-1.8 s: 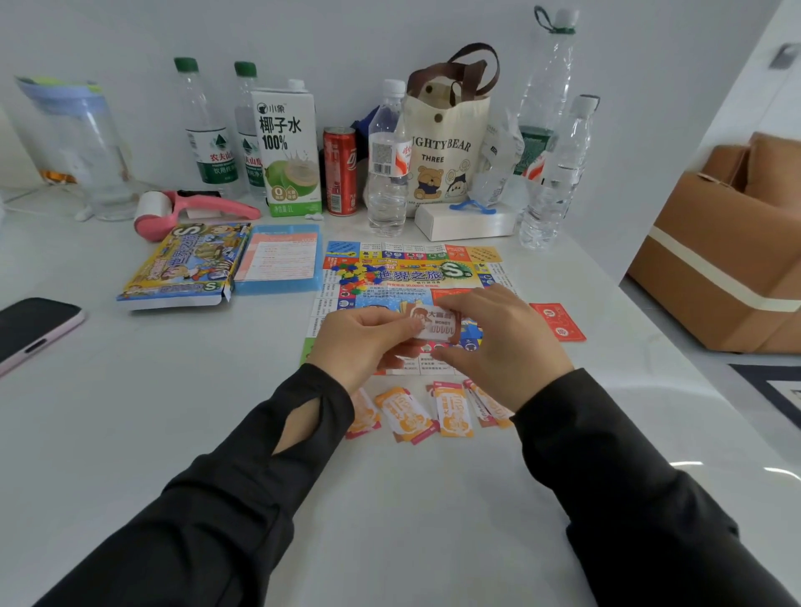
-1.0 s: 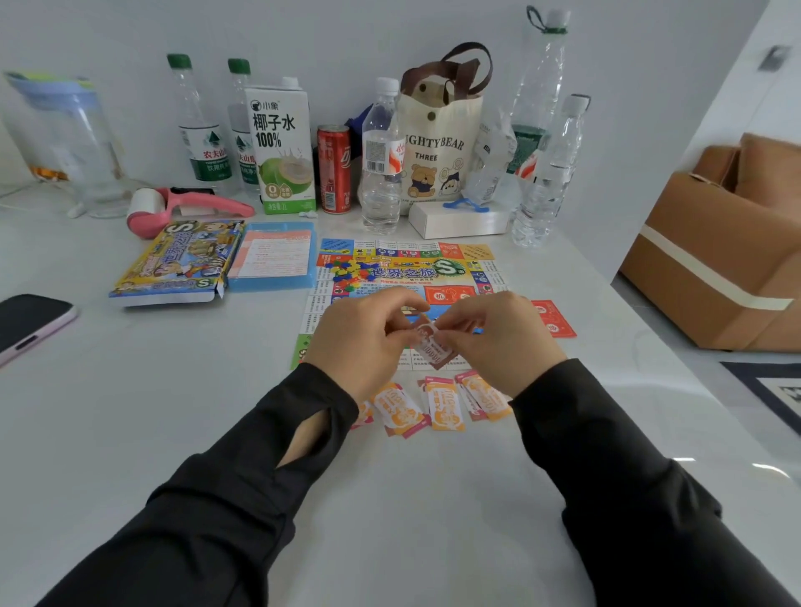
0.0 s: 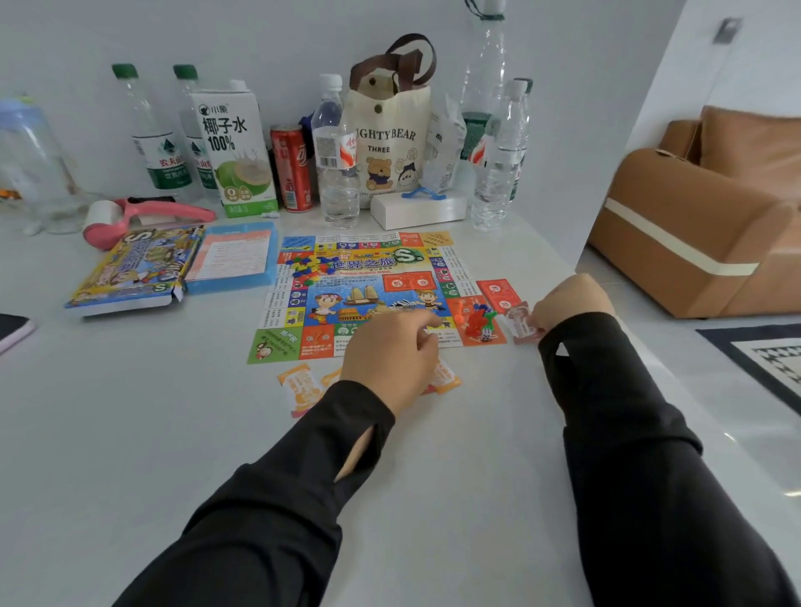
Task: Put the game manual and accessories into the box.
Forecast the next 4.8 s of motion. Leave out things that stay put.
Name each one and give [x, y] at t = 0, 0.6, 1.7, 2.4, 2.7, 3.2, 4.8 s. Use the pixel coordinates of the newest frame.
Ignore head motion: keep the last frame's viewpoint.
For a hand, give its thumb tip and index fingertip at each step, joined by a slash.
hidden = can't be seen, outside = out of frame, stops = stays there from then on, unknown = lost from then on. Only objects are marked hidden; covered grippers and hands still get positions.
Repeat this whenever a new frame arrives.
orange and magenta banknote pile: [302, 388] [302, 388] [297, 389] [295, 390] [311, 388] [314, 385] [320, 386]
orange and magenta banknote pile: [333, 378] [333, 378] [333, 378] [351, 390] stops
left hand: [428, 330]/[440, 316] [419, 316]/[432, 307] [337, 397]/[333, 335] [317, 391]/[320, 357] [328, 386]/[333, 354] [328, 368]/[336, 346] [206, 280]/[204, 259]
right hand: [529, 310]/[547, 308] [522, 307]/[535, 303] [416, 368]/[403, 349] [343, 397]/[333, 361] [343, 390]/[338, 342] [375, 372]/[359, 333] [253, 245]/[269, 243]

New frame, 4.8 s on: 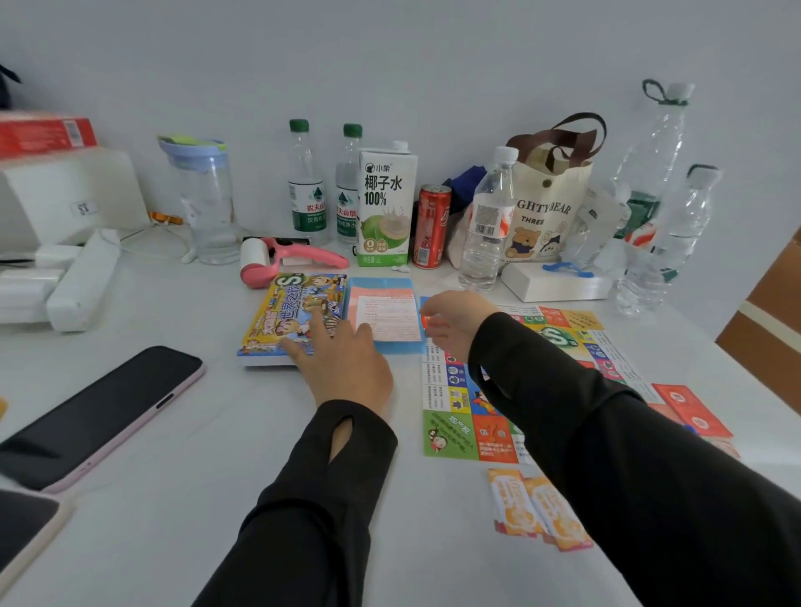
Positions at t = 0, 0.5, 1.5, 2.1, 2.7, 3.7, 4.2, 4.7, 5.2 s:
pink-and-white game manual: [384, 314] [381, 309] [448, 290] [532, 361] [511, 383] [435, 338] [477, 346] [485, 358] [487, 361]
blue plastic tray: [384, 318] [375, 325] [427, 312] [521, 390] [513, 387] [438, 346] [479, 350] [486, 363] [488, 365]
colorful cardboard game box: [295, 317] [295, 317] [295, 317] [295, 317] [295, 317] [290, 313] [320, 313] [346, 305] [345, 303]
left hand: [367, 343]/[362, 318] [367, 350]/[370, 330] [423, 342]/[434, 335] [503, 365]/[500, 348] [491, 362]/[483, 345] [326, 340]/[304, 313] [354, 349]/[334, 301] [356, 345]/[341, 308] [357, 324]/[356, 317]
right hand: [418, 313]/[422, 307] [403, 313]/[403, 309] [459, 315]/[457, 308] [581, 364]/[565, 369] [548, 380]/[556, 339] [464, 338]/[456, 333] [505, 348]/[506, 331] [512, 358]/[515, 341] [515, 361]/[518, 342]

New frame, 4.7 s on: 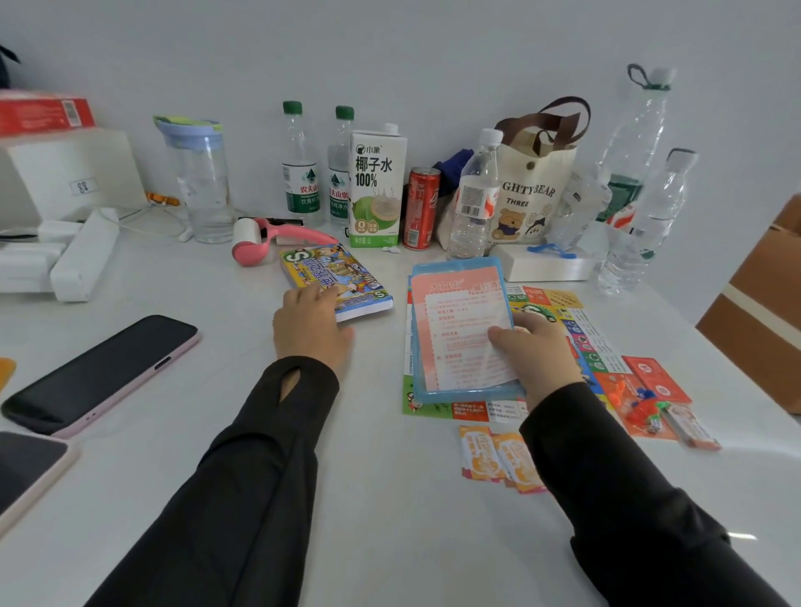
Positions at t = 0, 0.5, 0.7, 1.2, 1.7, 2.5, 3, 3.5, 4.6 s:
pink-and-white game manual: [463, 328] [465, 330] [481, 320] [536, 324] [560, 320] [521, 322] [516, 348] [541, 319] [551, 304]
blue plastic tray: [464, 333] [467, 335] [482, 324] [527, 334] [554, 334] [524, 326] [522, 351] [538, 335] [543, 319]
colorful cardboard game box: [335, 280] [333, 277] [328, 288] [356, 329] [356, 355] [357, 355] [357, 355] [381, 356] [393, 370]
left hand: [343, 317]/[330, 282] [343, 296]/[344, 290] [350, 294]/[348, 305] [420, 324]/[425, 315] [463, 336]/[463, 314] [465, 335]/[457, 322] [466, 327]/[470, 307] [428, 418]/[430, 312] [427, 279]/[436, 270]
right hand: [487, 327]/[492, 312] [489, 329]/[494, 312] [505, 322]/[512, 307] [553, 346]/[540, 331] [568, 346]/[574, 331] [536, 335]/[545, 327] [552, 353]/[551, 345] [570, 340]/[567, 344] [578, 326]/[566, 327]

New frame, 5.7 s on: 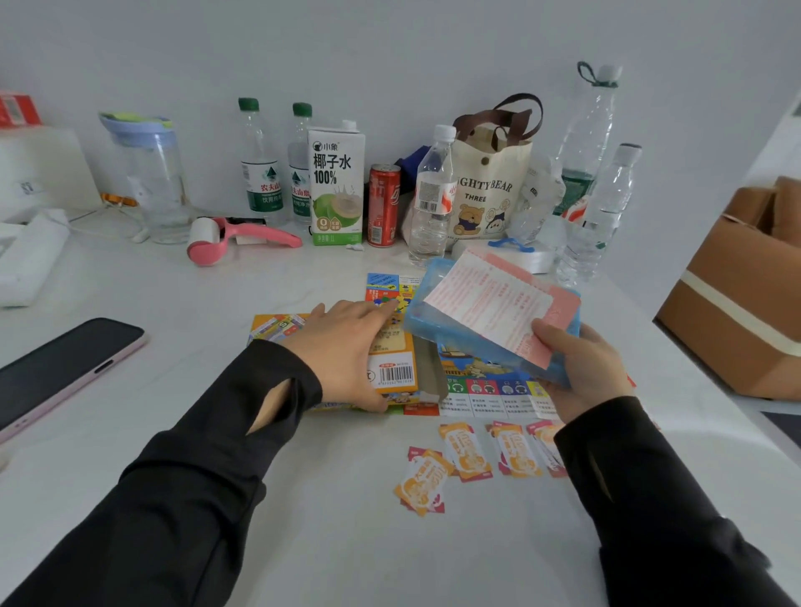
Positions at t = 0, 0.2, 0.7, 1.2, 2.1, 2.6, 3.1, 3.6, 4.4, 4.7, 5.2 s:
pink-and-white game manual: [501, 304] [512, 300] [485, 338] [494, 336] [497, 335] [492, 341] [478, 343] [485, 346] [489, 344] [480, 346] [463, 333]
blue plastic tray: [492, 320] [506, 312] [483, 341] [486, 346] [487, 346] [486, 351] [477, 346] [480, 350] [483, 353] [478, 350] [463, 336]
colorful cardboard game box: [335, 355] [331, 349] [317, 344] [314, 344] [323, 351] [329, 356] [334, 349] [342, 356] [349, 360] [349, 359] [351, 347]
left hand: [394, 404]/[400, 294] [391, 397]/[399, 285] [378, 398]/[393, 281] [375, 401]/[388, 285] [377, 406]/[400, 292] [384, 414]/[407, 297] [392, 406]/[405, 289] [401, 408]/[427, 304] [408, 410]/[437, 322] [410, 409]/[437, 319] [412, 399]/[434, 302]
right hand: [529, 324]/[534, 316] [543, 316]/[556, 303] [516, 344]/[515, 325] [523, 350]/[518, 338] [525, 347]/[521, 334] [520, 358]/[515, 346] [501, 329]/[527, 302] [511, 323]/[540, 288] [521, 315]/[545, 294] [504, 317]/[528, 291] [490, 319]/[503, 281]

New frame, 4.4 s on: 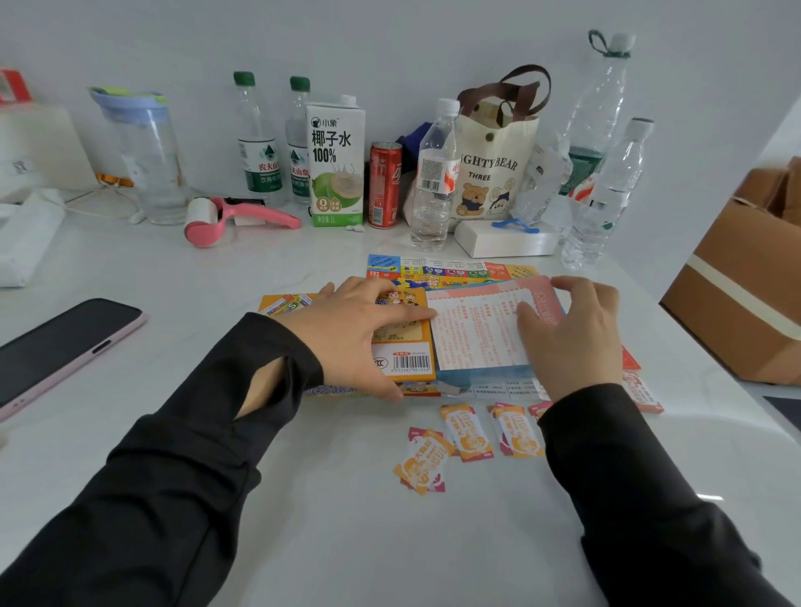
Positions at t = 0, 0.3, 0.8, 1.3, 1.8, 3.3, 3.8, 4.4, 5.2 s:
pink-and-white game manual: [492, 324] [483, 327] [466, 313] [443, 285] [460, 286] hidden hidden hidden hidden
blue plastic tray: [486, 334] [481, 330] [466, 316] [455, 292] [472, 292] hidden [487, 177] [489, 196] [477, 206]
colorful cardboard game box: [348, 339] [348, 339] [350, 326] [356, 313] [368, 309] [433, 216] [462, 255] [471, 265] [465, 270]
left hand: [408, 391]/[438, 302] [411, 389]/[438, 299] [413, 380]/[435, 281] [423, 361]/[432, 251] [436, 364]/[443, 250] [514, 252]/[440, 122] [455, 219]/[452, 138] [449, 209]/[454, 174] [433, 176]/[443, 156]
right hand: [525, 294]/[550, 273] [508, 297]/[533, 270] [493, 299]/[508, 259] [471, 325]/[471, 280] [472, 318]/[480, 294] [513, 176]/[501, 190] [530, 170]/[523, 181] [544, 184]/[519, 165] [539, 194]/[505, 174]

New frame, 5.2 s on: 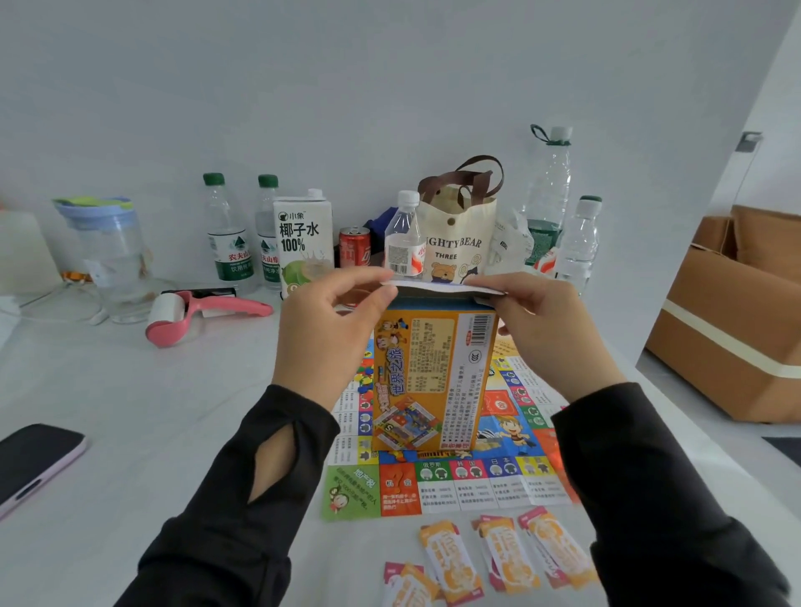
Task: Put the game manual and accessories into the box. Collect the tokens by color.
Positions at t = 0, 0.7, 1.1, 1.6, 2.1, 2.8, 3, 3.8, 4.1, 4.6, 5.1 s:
colorful cardboard game box: [432, 375] [430, 377] [429, 378] [429, 377] [425, 364] [389, 339] [354, 328] [284, 374] [277, 376] [274, 396] [274, 396]
left hand: [390, 285]/[397, 265] [390, 296]/[400, 287] [387, 305]/[400, 292] [399, 321]/[412, 285] [401, 369]/[397, 341] [360, 328]/[357, 323] [321, 341]/[314, 318] [333, 391]/[309, 353] [325, 382]/[301, 349] [389, 446]/[383, 452] outside/[438, 534]
right hand: [499, 290]/[463, 274] [476, 290]/[460, 287] [473, 297]/[454, 292] [454, 315]/[446, 289] [457, 313]/[475, 268] [452, 336]/[436, 323] [444, 350]/[424, 300] [410, 469]/[411, 410] [407, 468]/[414, 412] [412, 452]/[410, 412] [443, 596]/[427, 520]

